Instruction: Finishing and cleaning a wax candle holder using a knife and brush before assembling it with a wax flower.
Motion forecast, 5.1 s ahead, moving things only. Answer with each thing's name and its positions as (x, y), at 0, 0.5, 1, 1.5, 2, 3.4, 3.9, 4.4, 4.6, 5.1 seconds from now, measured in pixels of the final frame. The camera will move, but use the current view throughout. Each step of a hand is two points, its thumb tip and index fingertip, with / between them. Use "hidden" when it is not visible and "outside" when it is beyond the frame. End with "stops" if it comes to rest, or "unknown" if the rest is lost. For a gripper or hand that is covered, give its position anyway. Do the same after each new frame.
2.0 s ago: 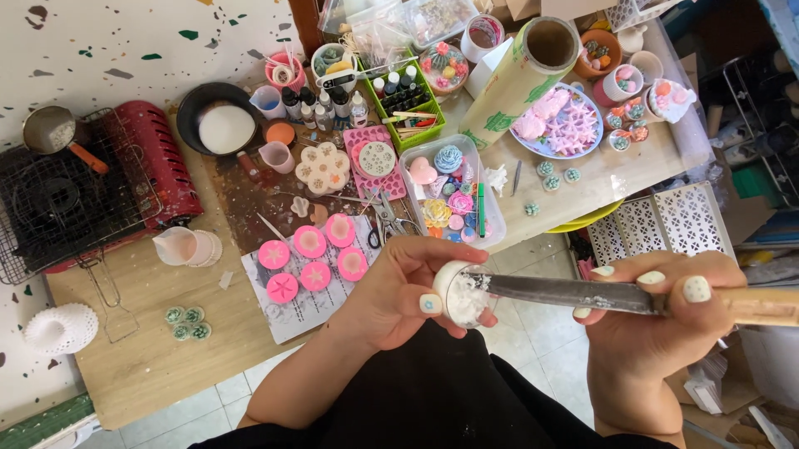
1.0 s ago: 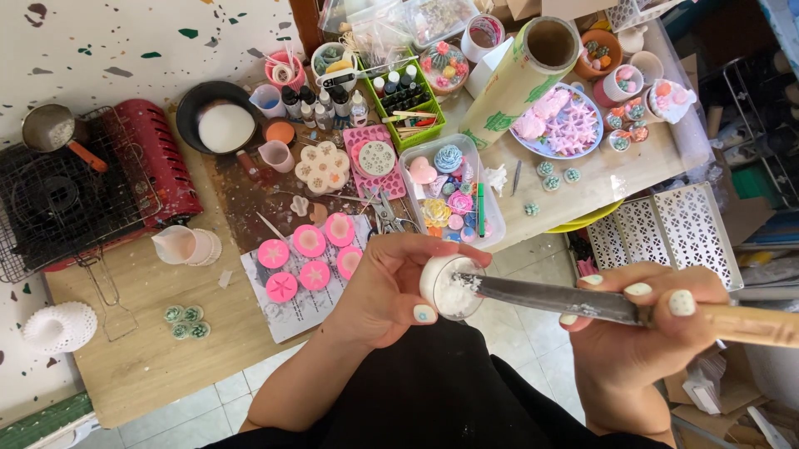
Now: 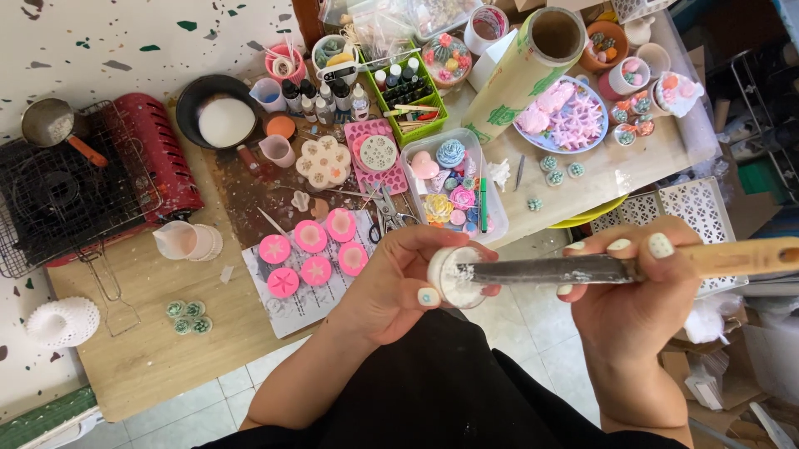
small glass candle holder with white wax: (458, 276) (451, 278) (447, 281) (378, 249) (226, 198) (150, 189) (71, 148) (78, 134) (82, 139) (61, 128)
knife with wooden handle: (627, 268) (642, 287) (633, 275) (569, 253) (327, 183) (322, 155) (392, 130) (456, 148) (475, 153) (512, 164)
left hand: (435, 296)/(462, 240) (427, 301)/(450, 240) (424, 305)/(444, 242) (361, 280)/(373, 217) (213, 223)/(218, 171) (159, 222)/(128, 170) (32, 154)/(43, 131) (85, 138)/(63, 123) (87, 137)/(67, 125) (75, 123)/(48, 117)
right hand: (660, 239)/(627, 260) (684, 257)/(649, 275) (661, 243)/(627, 273) (595, 225)/(596, 221) (330, 176)/(347, 176) (324, 136)/(344, 149) (410, 115)/(408, 129) unknown

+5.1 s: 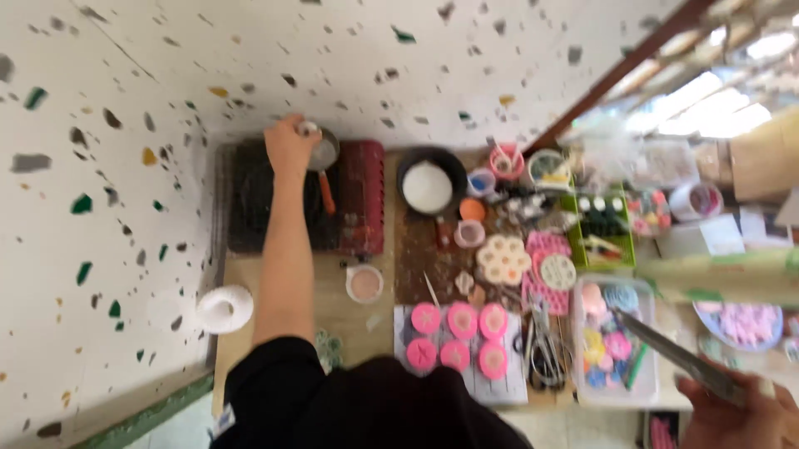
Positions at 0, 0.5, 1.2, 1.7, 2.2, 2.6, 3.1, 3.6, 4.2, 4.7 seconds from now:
small glass candle holder with white wax: (307, 128) (355, 121) outside outside outside outside outside outside outside outside
knife with wooden handle: (718, 379) (734, 408) outside outside outside outside outside outside outside outside
left hand: (320, 130)/(303, 116) (341, 118)/(360, 113) outside/(718, 430) outside outside outside outside outside outside outside
right hand: (757, 402)/(730, 395) (791, 445)/(750, 425) outside outside outside outside outside outside outside outside

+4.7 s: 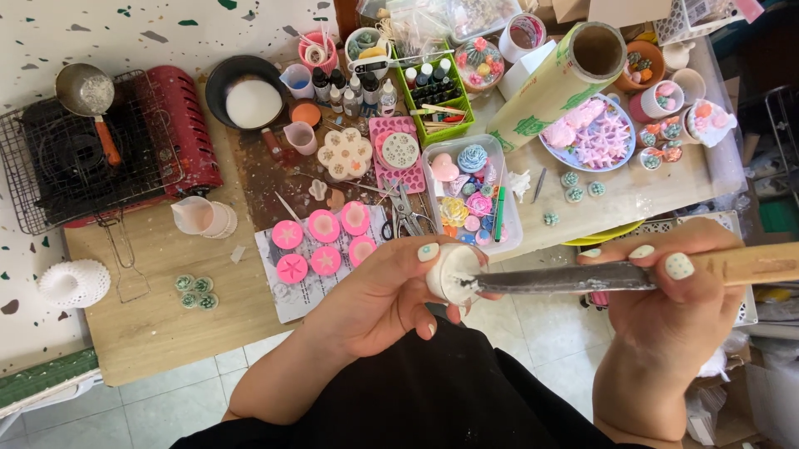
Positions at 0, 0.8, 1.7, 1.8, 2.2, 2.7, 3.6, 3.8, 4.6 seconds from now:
small glass candle holder with white wax: (454, 273) (455, 280) (454, 279) (456, 279) (458, 282) (468, 293) (462, 288) stops
knife with wooden handle: (644, 274) (646, 279) (652, 282) (653, 282) (647, 284) (656, 292) (645, 271) (638, 265) (621, 250)
left hand: (422, 239)/(477, 257) (420, 244)/(479, 265) (425, 243)/(479, 264) (421, 244)/(479, 264) (434, 262)/(477, 256) (446, 293)/(477, 255) (436, 254)/(489, 270) (435, 247)/(483, 272) (438, 241)/(482, 272)
right hand: (674, 259)/(654, 275) (673, 265)/(657, 281) (677, 268)/(662, 281) (681, 268)/(665, 283) (673, 267)/(653, 282) (694, 279)/(668, 290) (674, 252)/(649, 267) (661, 250)/(641, 262) (645, 227)/(625, 244)

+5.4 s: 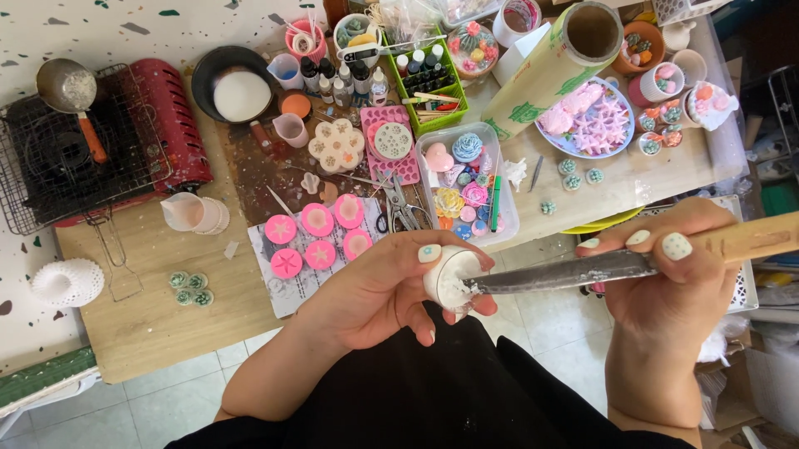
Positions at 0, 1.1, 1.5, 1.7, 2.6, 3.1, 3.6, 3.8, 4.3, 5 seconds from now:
small glass candle holder with white wax: (454, 278) (449, 265) (443, 261) (443, 266) (434, 264) stops
knife with wooden handle: (647, 262) (623, 264) (635, 255) (643, 256) (641, 270) (628, 252) (629, 240) (629, 234) (634, 238) (639, 243)
left hand: (424, 244)/(479, 260) (444, 305)/(427, 249) (447, 297)/(410, 259) (456, 291)/(413, 263) (457, 281)/(398, 280) (455, 282)/(393, 275) stops
right hand: (671, 241)/(649, 260) (651, 246)/(632, 258) (660, 228)/(643, 236) (663, 235)/(648, 250) (676, 254)/(669, 254) (644, 233)/(634, 246) (648, 223)/(635, 237) (650, 208)/(635, 215) (651, 216)/(637, 232) (665, 223)/(650, 238)

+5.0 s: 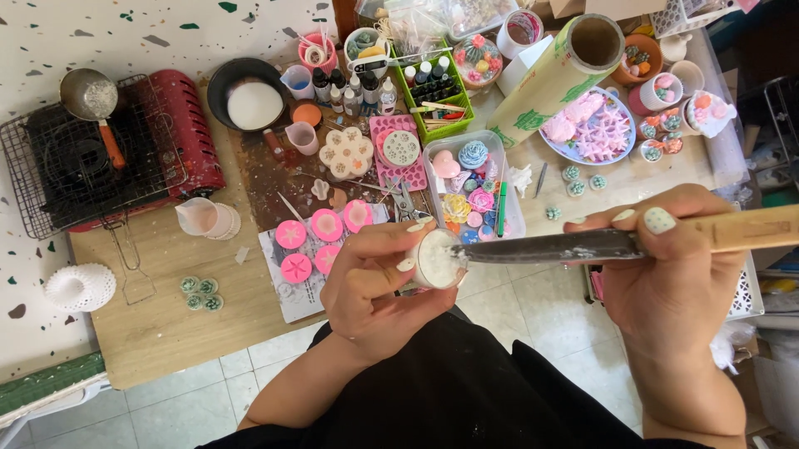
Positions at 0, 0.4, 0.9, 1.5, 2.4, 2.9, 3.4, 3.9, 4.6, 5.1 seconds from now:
small glass candle holder with white wax: (438, 258) (441, 260) (440, 259) (437, 257) (446, 255) (442, 250) (436, 241) (429, 235) (334, 152) (284, 113)
knife with wooden handle: (637, 243) (632, 241) (631, 245) (624, 240) (628, 247) (636, 250) (595, 275) (586, 256) (569, 181) (568, 203)
left hand: (460, 278)/(402, 271) (458, 283)/(403, 271) (463, 279)/(405, 272) (461, 275)/(403, 270) (457, 280)/(409, 268) (451, 276)/(404, 262) (445, 266)/(400, 254) (437, 262)/(397, 240) (333, 162)/(317, 150) (287, 123)/(270, 106)
right hand: (662, 224)/(647, 238) (651, 223)/(639, 235) (647, 226)/(636, 241) (638, 213)/(626, 228) (648, 222)/(642, 230) (659, 226)/(658, 232) (632, 257)/(621, 252) (615, 238)/(609, 232) (582, 170)/(573, 170) (716, 279)/(687, 273)

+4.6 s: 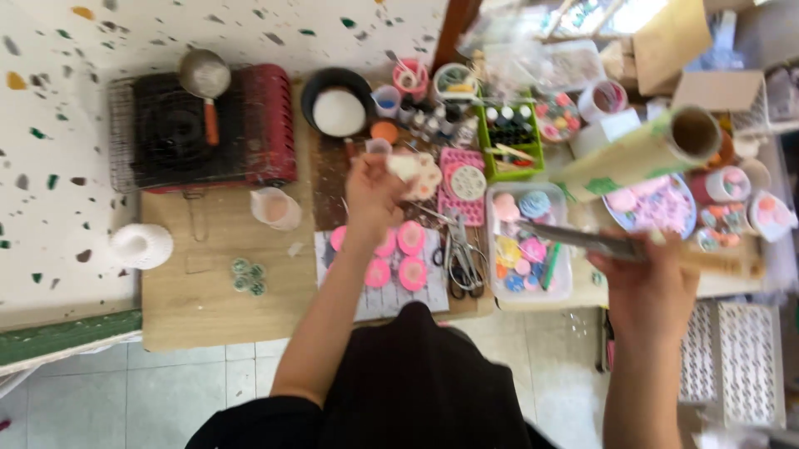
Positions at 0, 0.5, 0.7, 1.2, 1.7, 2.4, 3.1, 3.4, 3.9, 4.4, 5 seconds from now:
small glass candle holder with white wax: (402, 170) (350, 120) (336, 106) (383, 158) (563, 241) (713, 333) (755, 333) (765, 341) (783, 352) (779, 340) (784, 345)
knife with wooden handle: (637, 249) (621, 267) (617, 272) (610, 280) (575, 232) hidden hidden outside stops
crumpled white tissue: (580, 232) (580, 232) (580, 232) (580, 232) (580, 232) (663, 252) outside outside outside (796, 331) (787, 333)
left hand: (399, 179)/(387, 165) (351, 129)/(340, 111) (347, 102)/(340, 97) (374, 147)/(388, 150) (545, 238)/(569, 220) (704, 327)/(701, 300) (757, 347)/(738, 314) (770, 354)/(748, 323) (786, 375)/(769, 337) (782, 365)/(750, 303) (783, 370)/(752, 298)
right hand: (651, 242)/(641, 240) (753, 376)/(723, 362) (737, 421)/(698, 394) (601, 291)/(601, 285) (564, 260)/(559, 242) (664, 263)/(663, 244) outside (798, 365)/outside (794, 362)/outside (780, 355)/outside (773, 358)/outside

